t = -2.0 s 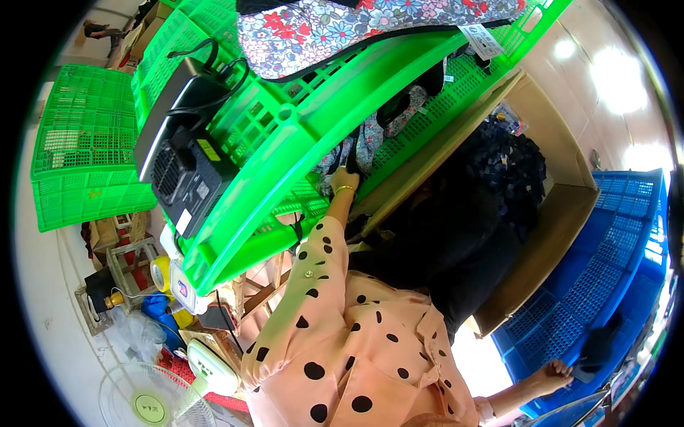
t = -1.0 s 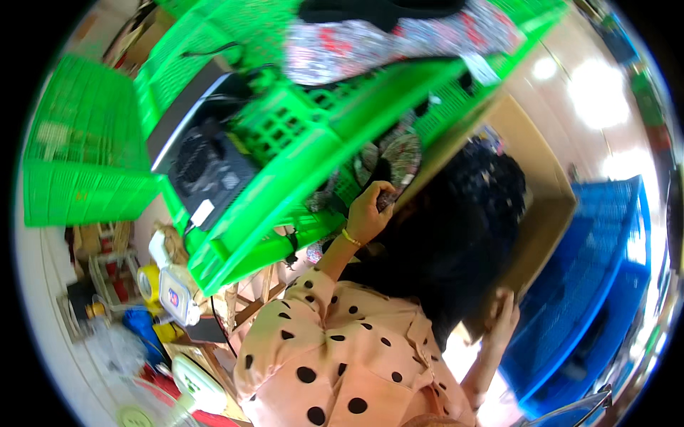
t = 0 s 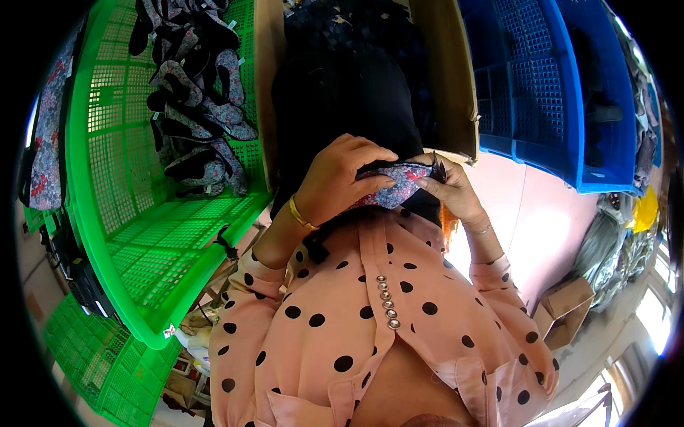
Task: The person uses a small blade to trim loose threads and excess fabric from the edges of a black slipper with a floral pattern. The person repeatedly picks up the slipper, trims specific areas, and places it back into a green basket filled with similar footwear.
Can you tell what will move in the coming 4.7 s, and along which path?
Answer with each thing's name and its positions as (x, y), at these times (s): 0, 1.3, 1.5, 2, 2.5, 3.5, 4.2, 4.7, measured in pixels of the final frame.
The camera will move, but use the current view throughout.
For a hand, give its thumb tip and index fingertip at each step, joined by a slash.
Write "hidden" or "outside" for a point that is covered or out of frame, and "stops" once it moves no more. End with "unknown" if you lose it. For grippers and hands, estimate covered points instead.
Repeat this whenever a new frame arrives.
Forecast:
small metal thread snips: (437, 170) (412, 154) (440, 160) (459, 157) (484, 132) (428, 104) (390, 108) (392, 132)
black floral slipper: (383, 189) (384, 177) (384, 177) (393, 159) (363, 143) (372, 138) (362, 136) (359, 139)
left hand: (387, 184)/(391, 158) (373, 141)/(375, 140) (369, 141)/(366, 117) (392, 171)/(392, 124) (364, 132)/(351, 93) (382, 108)/(372, 113) (366, 102)/(360, 111) (329, 79)/(330, 115)
right hand: (415, 182)/(407, 165) (405, 158)/(425, 159) (435, 164)/(436, 160) (438, 154)/(436, 162) (459, 126)/(451, 134) (417, 114)/(427, 105) (389, 119)/(420, 115) (389, 147)/(408, 131)

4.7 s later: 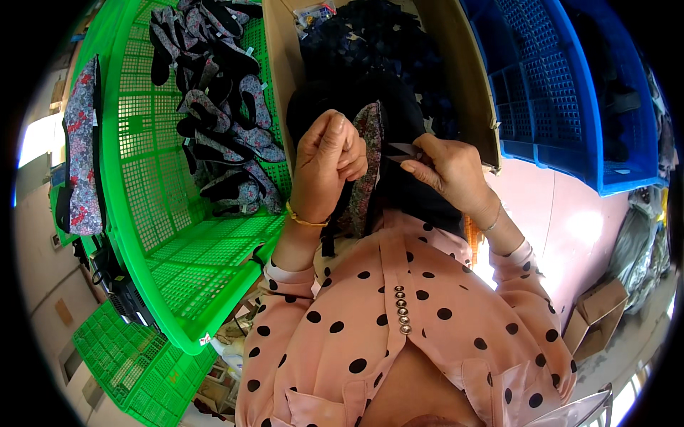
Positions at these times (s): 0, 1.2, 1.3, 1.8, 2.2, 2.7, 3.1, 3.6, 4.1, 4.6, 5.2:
small metal thread snips: (406, 153) (379, 121) (378, 121) (456, 97) (432, 123) (361, 150) (361, 145) (398, 119) (386, 132) (358, 149) (394, 114)
black floral slipper: (366, 169) (356, 168) (357, 170) (354, 174) (342, 174) (343, 184) (344, 183) (350, 176) (355, 174) (349, 180) (357, 177)
left hand: (334, 113)/(340, 146) (362, 140)/(357, 80) (366, 147)/(360, 86) (359, 155)/(360, 110) (342, 146)/(344, 139) (333, 132)/(330, 135) (332, 132)/(333, 137) (295, 109)/(297, 103) (351, 148)/(346, 139) (338, 145)/(333, 150) (354, 158)/(343, 144)
right hand: (403, 168)/(421, 150) (366, 132)/(371, 127) (364, 133)/(370, 127) (435, 105)/(440, 117) (426, 129)/(417, 138) (360, 162)/(379, 150) (357, 157)/(386, 150) (395, 126)/(398, 142) (387, 136)/(390, 141) (360, 161)/(385, 152) (400, 115)/(394, 127)

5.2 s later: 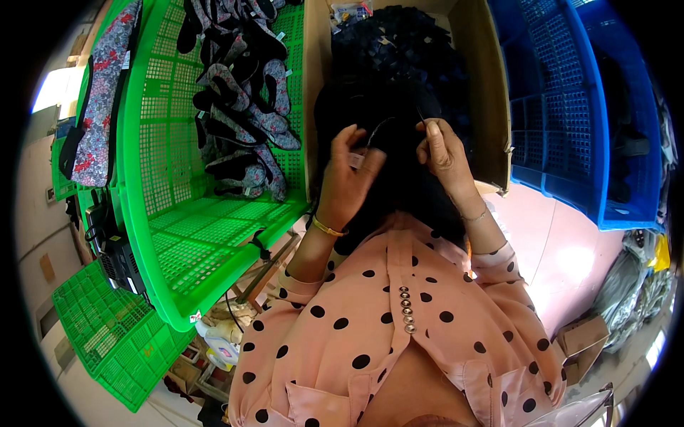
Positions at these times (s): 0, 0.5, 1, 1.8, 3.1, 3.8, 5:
small metal thread snips: (423, 122) (462, 160) (427, 196) (472, 154) (448, 177) (451, 174) (452, 217)
black floral slipper: (376, 176) (376, 162) (387, 150) (408, 177) (399, 194) (400, 181) (440, 246)
left hand: (377, 156)/(368, 142) (421, 226)/(434, 226) (383, 165)/(365, 126) (394, 188)/(415, 164) (454, 161)/(447, 153) (420, 186)/(421, 174) (419, 237)/(435, 228)
right hand: (431, 123)/(419, 134) (449, 179)/(433, 174) (406, 205)/(414, 188) (445, 164)/(452, 175) (446, 178)/(460, 191) (444, 182)/(456, 174) (447, 245)/(426, 219)

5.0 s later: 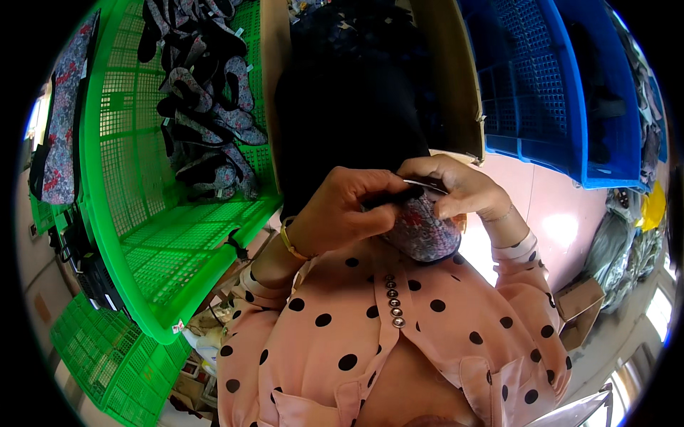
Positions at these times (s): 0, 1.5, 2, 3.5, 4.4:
small metal thread snips: (427, 186) (401, 138) (413, 135) (394, 122) (429, 81)
black floral slipper: (419, 219) (370, 161) (376, 157) (367, 153) (383, 138)
left hand: (395, 210)/(411, 200) (360, 136)/(355, 121) (344, 125)/(345, 122) (365, 103)/(360, 100) (369, 150)/(367, 121)
right hand: (426, 214)/(400, 192) (407, 144)/(401, 129) (405, 141)/(413, 120) (392, 129)/(416, 128) (408, 102)/(403, 94)

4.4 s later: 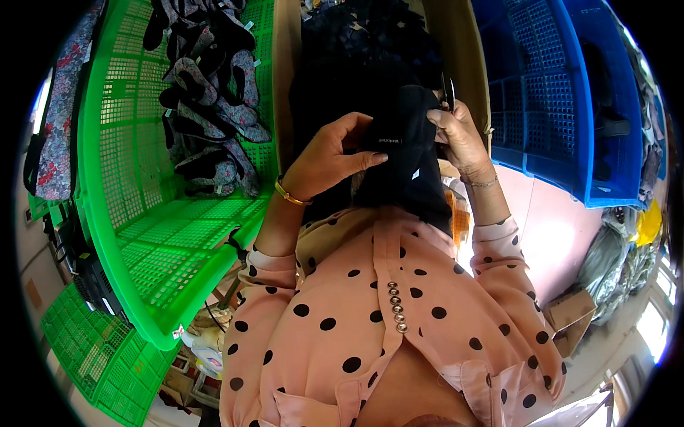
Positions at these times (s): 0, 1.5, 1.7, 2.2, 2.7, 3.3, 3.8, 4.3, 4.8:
small metal thread snips: (448, 94) (443, 103) (438, 104) (457, 84) (434, 177) (433, 176) (448, 152) (520, 124) (430, 211)
black floral slipper: (398, 147) (388, 163) (389, 167) (399, 145) (359, 142) (351, 148) (354, 139) (351, 143) (424, 237)
left hand: (384, 159)/(383, 129) (406, 123)/(406, 98) (412, 125)/(417, 117) (368, 140)/(373, 127) (332, 125)/(332, 105) (411, 200)/(391, 155) (402, 180)/(391, 161) (402, 189)/(378, 178) (425, 268)/(423, 241)
right hand: (426, 113)/(420, 104) (423, 117)/(432, 125) (417, 120)/(418, 122) (435, 105)/(434, 99) (404, 194)/(418, 141) (411, 172)/(411, 165) (433, 160)/(437, 142) (486, 135)/(478, 137) (420, 249)/(420, 201)

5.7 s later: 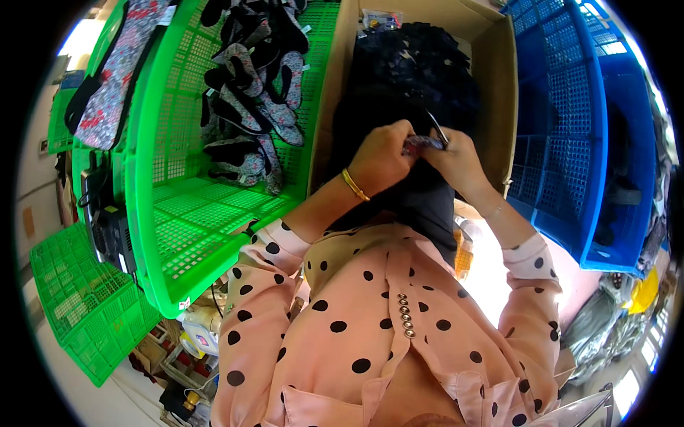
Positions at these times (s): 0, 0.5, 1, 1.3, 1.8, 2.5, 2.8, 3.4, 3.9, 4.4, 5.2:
small metal thread snips: (438, 131) (439, 178) (438, 145) (500, 145) (489, 143) (469, 141) (492, 173) (483, 179) (456, 184) (457, 174) (464, 159)
black floral slipper: (417, 165) (423, 177) (424, 170) (462, 163) hidden hidden hidden hidden hidden hidden hidden
black floral slipper: (281, 120) (281, 120) (281, 120) (281, 120) (286, 124) (392, 167) (407, 184) (402, 202) (402, 203) (403, 195) (409, 169)
left hand: (416, 150)/(411, 143) (415, 149)/(414, 144) (413, 147)/(421, 131) (350, 102)/(350, 98) (299, 143)/(291, 145) (340, 216)/(351, 184) (343, 219)/(350, 186) (453, 176)/(436, 174) (456, 173)/(437, 172) (455, 157)/(439, 155) (425, 178)/(429, 171)
right hand: (422, 148)/(431, 152) (435, 193)/(441, 162) (441, 153)/(455, 145) (481, 141)/(481, 136) (566, 135)/(548, 130) (446, 142)/(450, 125) (468, 175)/(470, 184) (489, 184)/(482, 188) (454, 190)/(461, 202) (453, 188)/(464, 198) (469, 164)/(458, 171)

